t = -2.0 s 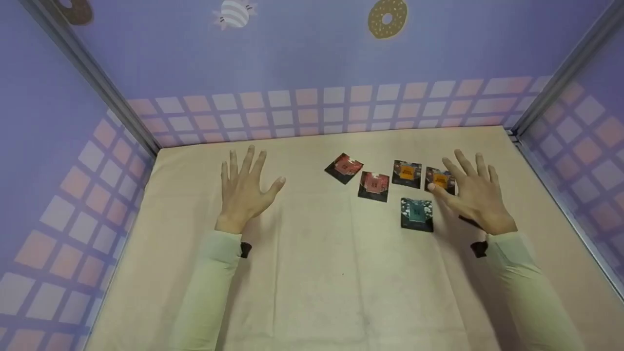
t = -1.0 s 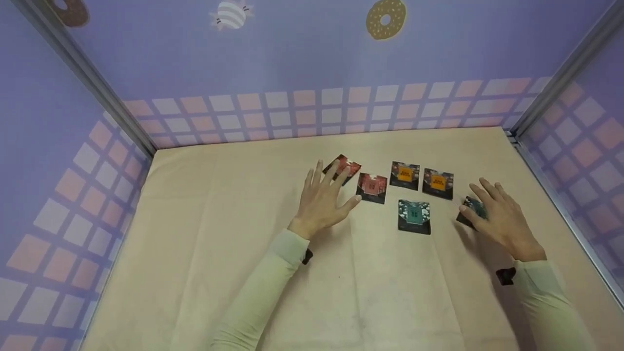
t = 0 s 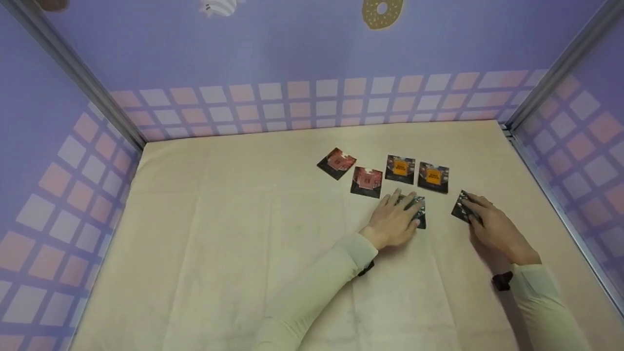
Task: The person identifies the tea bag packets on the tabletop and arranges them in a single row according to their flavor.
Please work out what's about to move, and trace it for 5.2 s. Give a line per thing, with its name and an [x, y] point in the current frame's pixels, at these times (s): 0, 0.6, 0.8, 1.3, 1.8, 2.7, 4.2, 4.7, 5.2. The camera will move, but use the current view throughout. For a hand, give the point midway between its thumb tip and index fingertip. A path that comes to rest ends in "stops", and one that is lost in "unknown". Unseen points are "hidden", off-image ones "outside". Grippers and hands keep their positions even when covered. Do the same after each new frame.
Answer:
teal tea bag packet: [410, 212] [410, 211] [409, 211] [399, 217] [379, 227] [325, 233] [222, 236] [204, 238] [206, 238]
left hand: [417, 206] [414, 213] [413, 213] [405, 219] [383, 227] [330, 232] [229, 232] [211, 234] [210, 233]

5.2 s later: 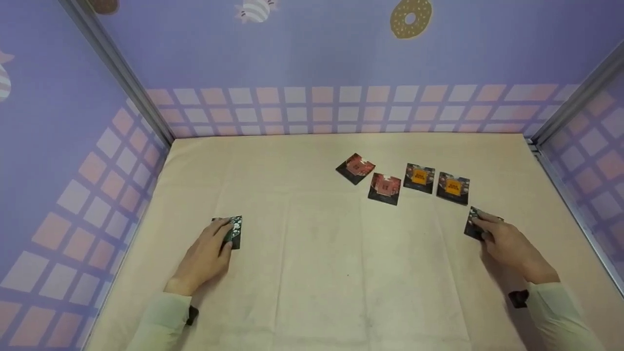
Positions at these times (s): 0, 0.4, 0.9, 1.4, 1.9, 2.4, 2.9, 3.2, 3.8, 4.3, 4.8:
teal tea bag packet: [484, 226] [467, 229] [446, 228] [418, 226] [382, 225] [349, 228] [312, 230] [295, 231] [273, 233] [260, 233] [255, 233]
right hand: [473, 222] [456, 226] [435, 225] [407, 226] [372, 226] [336, 229] [300, 230] [285, 231] [263, 233] [248, 232] [246, 232]

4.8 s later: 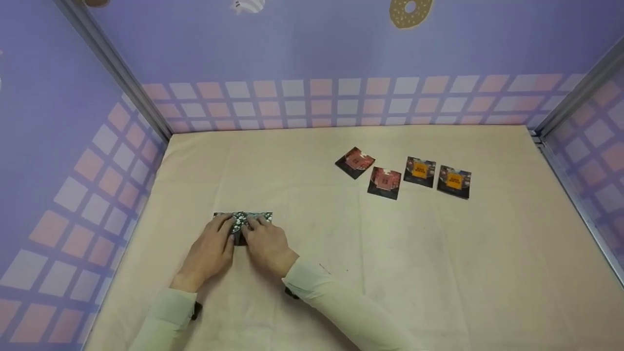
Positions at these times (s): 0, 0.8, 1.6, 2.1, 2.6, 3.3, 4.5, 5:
red tea bag packet: [384, 182] [384, 182] [384, 182] [384, 182] [384, 182] [383, 185] [356, 201] [338, 211]
right hand: [244, 228] [260, 223] [313, 197] [349, 184] [370, 179] [371, 181] [344, 201] [327, 211]

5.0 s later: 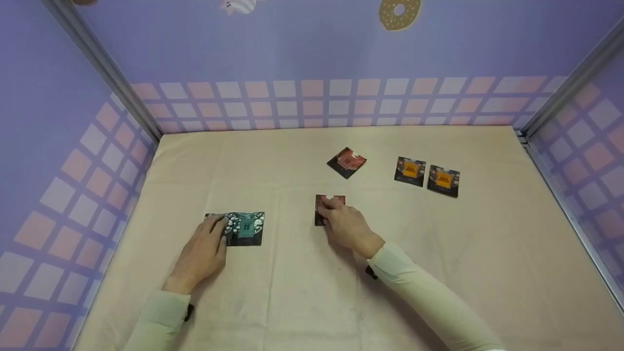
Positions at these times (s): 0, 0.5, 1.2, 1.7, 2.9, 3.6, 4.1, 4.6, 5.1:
red tea bag packet: [330, 211] [313, 218] [289, 227] [280, 229] stops
right hand: [319, 210] [302, 218] [279, 227] [270, 230] [265, 228] [294, 197] [318, 170] [334, 159] [337, 161]

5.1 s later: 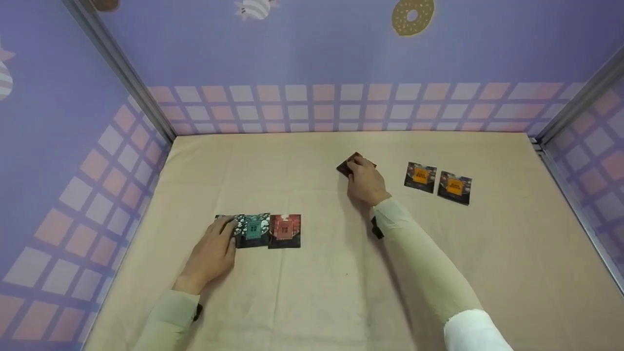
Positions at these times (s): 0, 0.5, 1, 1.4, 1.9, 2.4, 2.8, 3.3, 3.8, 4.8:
red tea bag packet: [356, 167] [356, 171] [355, 177] [353, 183] [347, 197] [331, 217] [323, 226] [317, 232] stops
right hand: [346, 165] [346, 168] [344, 177] [342, 184] [336, 198] [323, 218] [315, 229] [309, 235] [310, 233] [375, 186]

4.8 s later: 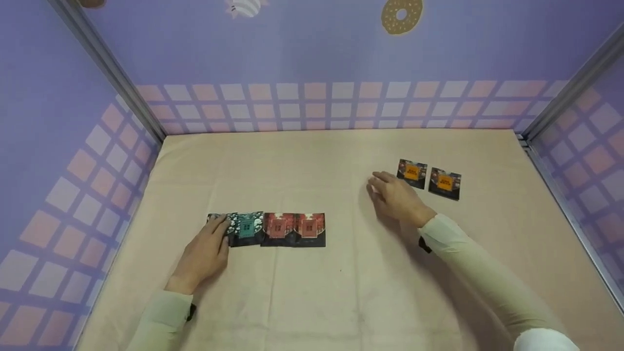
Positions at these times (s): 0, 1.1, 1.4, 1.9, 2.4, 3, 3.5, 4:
orange tea bag packet: [411, 174] [411, 173] [410, 175] [406, 180] [400, 190] [387, 202] [373, 211] [359, 220]
right hand: [367, 183] [398, 169] [397, 170] [394, 176] [388, 186] [374, 198] [361, 208] [346, 217]

